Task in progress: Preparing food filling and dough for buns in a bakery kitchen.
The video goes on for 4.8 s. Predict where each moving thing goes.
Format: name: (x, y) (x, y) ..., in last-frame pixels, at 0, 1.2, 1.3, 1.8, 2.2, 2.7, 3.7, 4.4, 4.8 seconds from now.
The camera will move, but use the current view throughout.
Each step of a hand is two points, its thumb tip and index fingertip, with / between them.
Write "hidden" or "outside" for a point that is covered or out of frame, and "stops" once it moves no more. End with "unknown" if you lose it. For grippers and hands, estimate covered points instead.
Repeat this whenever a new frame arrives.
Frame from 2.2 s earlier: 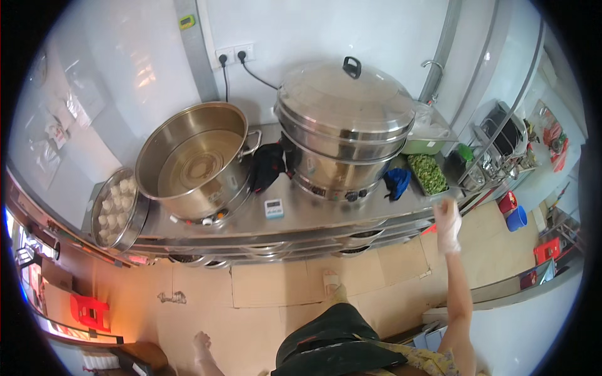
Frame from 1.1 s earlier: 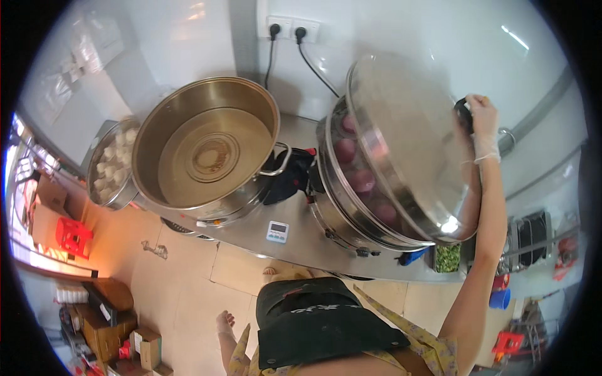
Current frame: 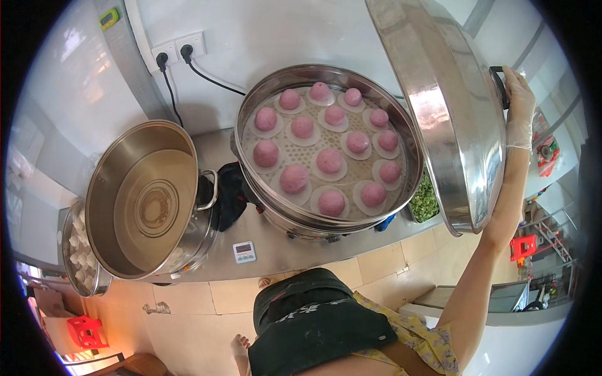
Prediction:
domed steel steamer lid with black loop handle: (451, 113) (332, 141) (332, 140) (331, 129) (360, 121) stops
left hand: (235, 334)/(237, 334) (241, 350)/(243, 350) (239, 349)/(242, 349) unknown
right hand: (506, 68)/(504, 67) (346, 73)/(351, 73) (345, 72)/(350, 72) (373, 84)/(388, 71) (431, 286)/(437, 284) (437, 366)/(436, 365) (431, 361)/(432, 358) (416, 359)/(422, 352) (464, 336)/(465, 334)

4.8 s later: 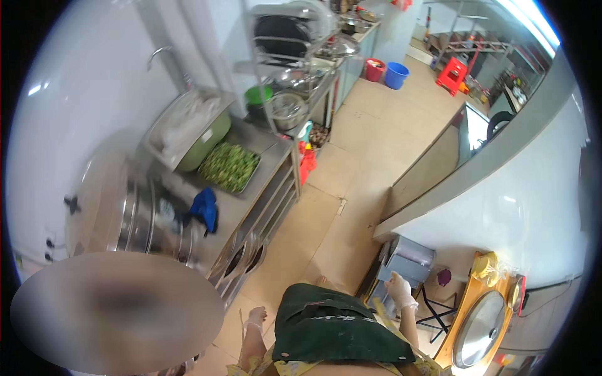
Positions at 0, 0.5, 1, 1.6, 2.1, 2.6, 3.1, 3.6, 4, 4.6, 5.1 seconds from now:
large steel lid with black knob: (337, 45) (337, 45) (337, 45) (336, 39) (334, 44) (342, 42) (362, 28) (352, 20) stops
steel mixing bowl: hidden (359, 24) (359, 24) (359, 24) (360, 21) (371, 19) (397, 14) (402, 18) (398, 17) (360, 20) (340, 24)
left hand: (264, 308)/(264, 309) (298, 182)/(299, 184) (371, 72)/(370, 76) (348, 14)/(343, 15) (341, 16)/(339, 16) (348, 15)/(345, 15) (367, 6)/(365, 5) (362, 2)/(360, 2) (359, 3)/(356, 1) (341, 7)/(340, 8) (321, 8)/(319, 8)
right hand: (386, 284)/(393, 274) (403, 150)/(405, 150) (421, 88)/(420, 91) (388, 24)/(387, 26) (370, 15)/(370, 18) (380, 15)/(380, 15) (400, 13)/(401, 12) (406, 15)/(407, 15) (404, 15)/(404, 14) (370, 9)/(370, 11) (349, 14)/(350, 16)

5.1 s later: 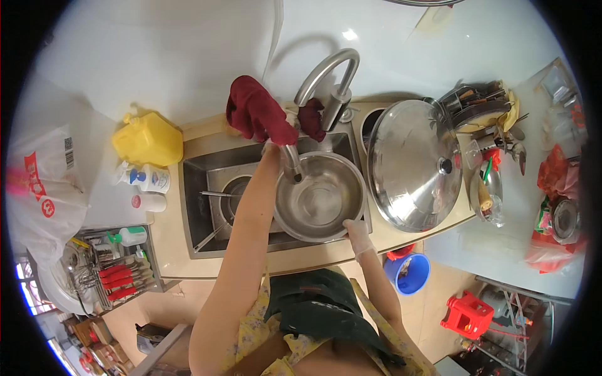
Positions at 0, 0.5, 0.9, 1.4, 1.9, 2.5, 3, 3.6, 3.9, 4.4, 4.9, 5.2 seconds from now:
dark red cloth: (258, 111) (258, 111) (258, 111) (258, 111) (258, 111) (258, 111) (264, 118) (269, 140) (250, 208) (254, 230) (241, 221) (264, 238)
left hand: (288, 125)/(286, 117) (217, 204)/(212, 193) (223, 319)/(217, 314) (263, 329)/(259, 325) (248, 317)/(247, 307) (222, 318)/(232, 299) (216, 318)/(228, 298) (191, 295)/(208, 266) (219, 301)/(234, 272) (258, 326)/(218, 311) (259, 324)/(242, 314) (255, 321)/(251, 314)
right hand: (346, 222)/(343, 226) (332, 210)/(332, 212) (342, 205)/(338, 211) (352, 208)/(332, 221) (338, 237)/(333, 241) (280, 277)/(274, 282) (245, 217)/(251, 182) (217, 294)/(204, 268) (221, 280)/(224, 250) (234, 291)/(223, 289) (219, 326)/(209, 324) (218, 297)/(214, 292)

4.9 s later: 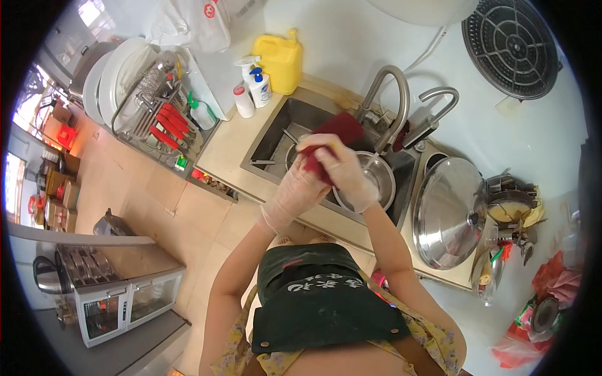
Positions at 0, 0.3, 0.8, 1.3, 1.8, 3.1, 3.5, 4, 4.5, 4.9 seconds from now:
dark red cloth: (331, 141) (333, 168) (331, 170) (343, 155) (356, 152) (318, 147) (329, 168) (332, 147) (320, 133) (329, 153)
left hand: (329, 191)/(330, 167) (325, 189)/(333, 174) (321, 188)/(329, 179) (327, 182)/(338, 176) (349, 181)/(356, 176) (322, 116)/(317, 120) (335, 137)/(332, 129) (340, 119)/(333, 115) (335, 115)/(329, 111) (334, 134)/(333, 128)
right hand: (324, 147)/(315, 142) (333, 134)/(327, 133) (322, 146)/(317, 147) (324, 163)/(322, 149) (352, 156)/(346, 153) (337, 132)/(314, 124) (356, 119)/(333, 108) (323, 135)/(324, 130) (317, 139)/(318, 123) (307, 149)/(306, 140)

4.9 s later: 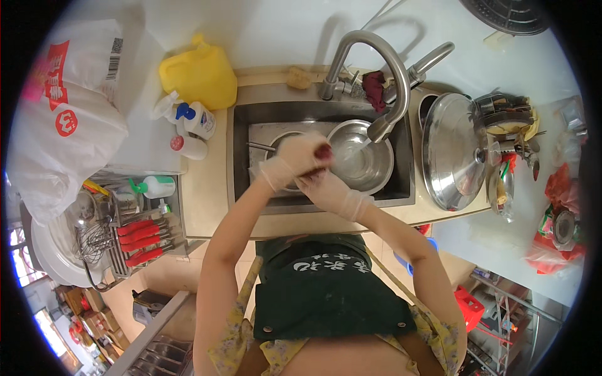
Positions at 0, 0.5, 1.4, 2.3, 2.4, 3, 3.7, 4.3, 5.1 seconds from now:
dark red cloth: (320, 157) (303, 147) (328, 128) (280, 172) (278, 188) (294, 160) (322, 127) (308, 133) (291, 142)
left hand: (329, 158)/(322, 147) (312, 138)/(311, 142) (255, 134)/(294, 116) (270, 132)/(269, 118) (275, 133)/(268, 118) (307, 149)/(295, 118) (294, 153)/(301, 140) (284, 161)/(303, 144) (289, 169)/(302, 156)
right hand: (307, 192)/(299, 178) (315, 177)/(312, 158) (328, 137)/(325, 118) (292, 184)/(279, 165) (293, 191)/(277, 175) (312, 162)/(291, 147) (319, 135)/(316, 125) (318, 137)/(305, 132) (307, 142)/(295, 136)

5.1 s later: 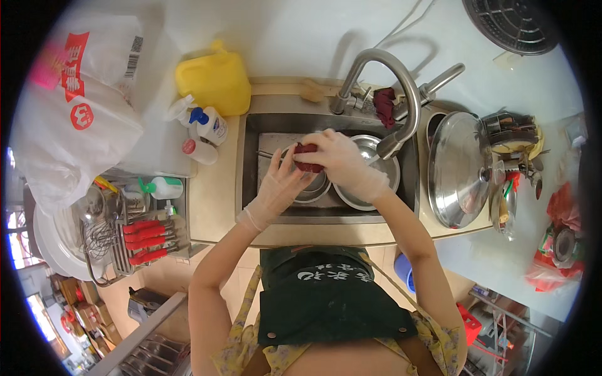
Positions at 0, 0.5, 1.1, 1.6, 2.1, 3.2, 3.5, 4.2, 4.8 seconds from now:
dark red cloth: (308, 157) (327, 153) (315, 162) (318, 166) (315, 164) (299, 165) (340, 190) (282, 146) (290, 139)
left hand: (302, 182)/(315, 170) (301, 185)/(313, 175) (305, 191)/(316, 166) (315, 196)/(297, 156) (249, 170)/(285, 147) (303, 163)/(304, 152) (335, 200)/(347, 189) (258, 131)/(275, 134) (291, 161)/(317, 157)
right hand: (322, 157)/(312, 151) (335, 159)/(327, 148) (326, 162)/(322, 151) (325, 169)/(327, 157) (313, 183)/(311, 171) (359, 165)/(321, 159) (368, 158)/(329, 145) (362, 165)/(345, 160) (397, 178)/(380, 178)

